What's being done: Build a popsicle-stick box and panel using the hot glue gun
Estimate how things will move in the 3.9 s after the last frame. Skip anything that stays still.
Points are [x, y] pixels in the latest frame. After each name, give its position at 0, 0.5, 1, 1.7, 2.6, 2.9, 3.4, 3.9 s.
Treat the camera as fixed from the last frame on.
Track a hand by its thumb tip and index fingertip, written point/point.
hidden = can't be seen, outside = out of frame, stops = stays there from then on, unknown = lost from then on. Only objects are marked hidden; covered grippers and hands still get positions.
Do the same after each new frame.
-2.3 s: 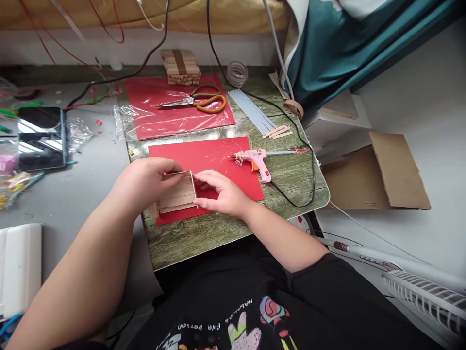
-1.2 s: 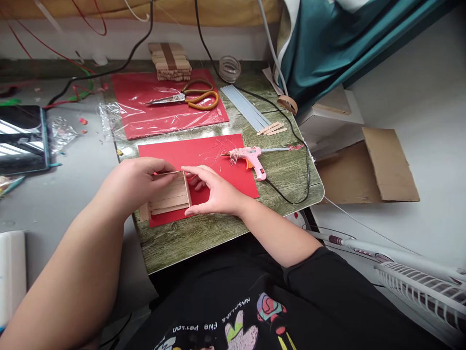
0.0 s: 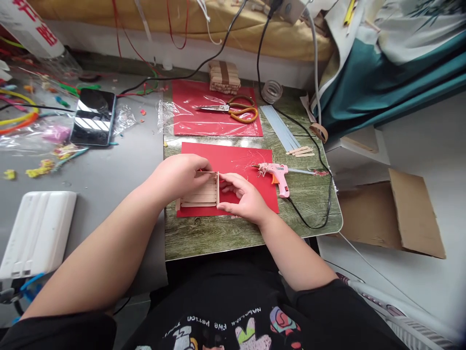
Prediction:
popsicle-stick box: [199, 192] [203, 189] [206, 189] [219, 184] [223, 187] [224, 189] [227, 189] [228, 190]
pink hot glue gun: [277, 174] [277, 173] [275, 173] [293, 162] [250, 185] [273, 173] [280, 169] [280, 170]
left hand: [209, 175]/[209, 175] [206, 170]/[200, 172] [206, 170]/[200, 173] [215, 172]/[203, 169] [211, 157]/[214, 162] [212, 160]/[213, 166] [223, 170]/[220, 170] [221, 173]/[220, 172]
right hand: [217, 208]/[216, 175] [277, 181]/[287, 179] [274, 180]/[278, 181] [291, 170]/[288, 169] [247, 198]/[256, 188] [265, 180]/[273, 173] [281, 175]/[283, 170] [282, 176]/[283, 170]

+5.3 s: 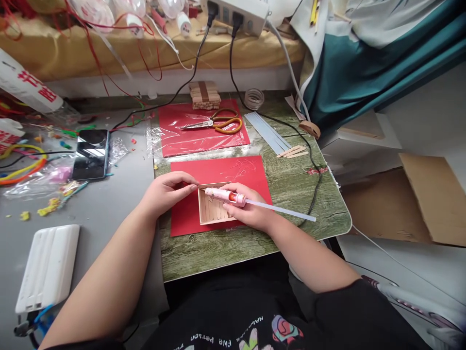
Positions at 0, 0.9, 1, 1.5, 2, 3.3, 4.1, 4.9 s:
right hand: [225, 208]/[220, 192] [224, 209]/[228, 205] stops

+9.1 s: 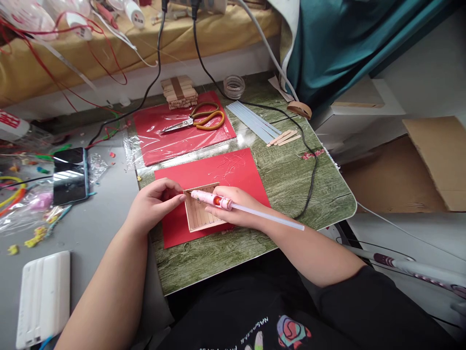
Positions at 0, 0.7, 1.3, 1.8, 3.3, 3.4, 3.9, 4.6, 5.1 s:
pink hot glue gun: [213, 199] [214, 199] [213, 200] [213, 199] [230, 191] [230, 191] [240, 186] [270, 178] [265, 180]
left hand: [185, 197]/[182, 192] [178, 190]/[177, 190] [179, 193]/[180, 193] [181, 194]/[180, 192] [167, 190]/[162, 182] [163, 187]/[161, 187] [155, 181]/[154, 189] [161, 184]/[158, 186] [147, 185]/[162, 181]
right hand: [208, 210]/[219, 207] [211, 214]/[218, 206] [209, 213]/[216, 206] [210, 212]/[218, 207] [222, 206]/[217, 200] [222, 205]/[216, 198] [231, 198]/[224, 191] [265, 188]/[265, 182] [262, 194]/[264, 183]

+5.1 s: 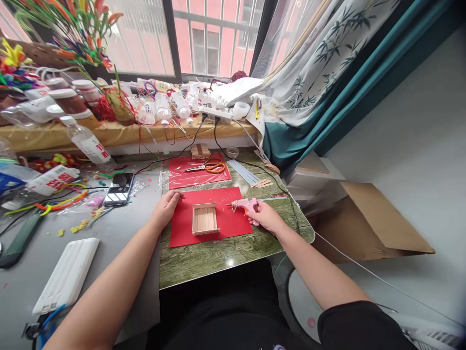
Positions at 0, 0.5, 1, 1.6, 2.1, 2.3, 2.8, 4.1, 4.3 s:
popsicle-stick box: [205, 219] [205, 219] [204, 218] [203, 218] [200, 215] [202, 212] [195, 217] stops
left hand: [178, 194]/[183, 196] [199, 238]/[192, 200] [201, 236]/[190, 203] [199, 235]/[192, 206] [192, 229]/[181, 198] [186, 218]/[177, 198] [172, 208]/[173, 214] [177, 210]/[181, 210] [178, 210]/[180, 212]
right hand: [245, 214]/[247, 208] [250, 215]/[250, 207] [241, 236]/[236, 232] [238, 235]/[231, 232] [226, 229]/[223, 216] [215, 215]/[219, 198] [211, 227]/[213, 212] [207, 216]/[205, 205] [208, 217]/[205, 205]

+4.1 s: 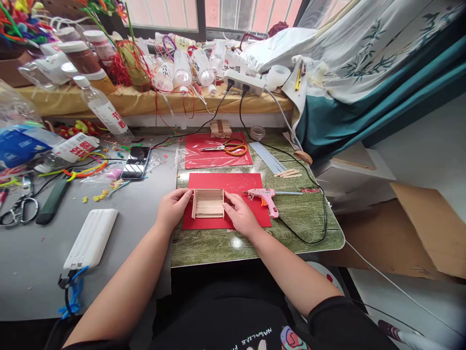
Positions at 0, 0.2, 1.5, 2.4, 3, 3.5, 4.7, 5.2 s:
popsicle-stick box: [208, 203] [209, 204] [204, 203] [206, 201] [198, 197] [199, 198] [207, 199] [207, 198]
left hand: [192, 192]/[195, 192] [192, 192]/[195, 194] [204, 222]/[191, 189] [202, 220]/[192, 184] [209, 210]/[189, 174] [206, 215]/[183, 178] [201, 218]/[192, 184] [206, 213]/[201, 177]
right hand: [224, 204]/[222, 191] [224, 204]/[222, 190] [228, 209]/[233, 189] [224, 214]/[222, 199] [225, 213]/[225, 201] [225, 213]/[224, 202] [224, 222]/[221, 222] [218, 218]/[216, 176]

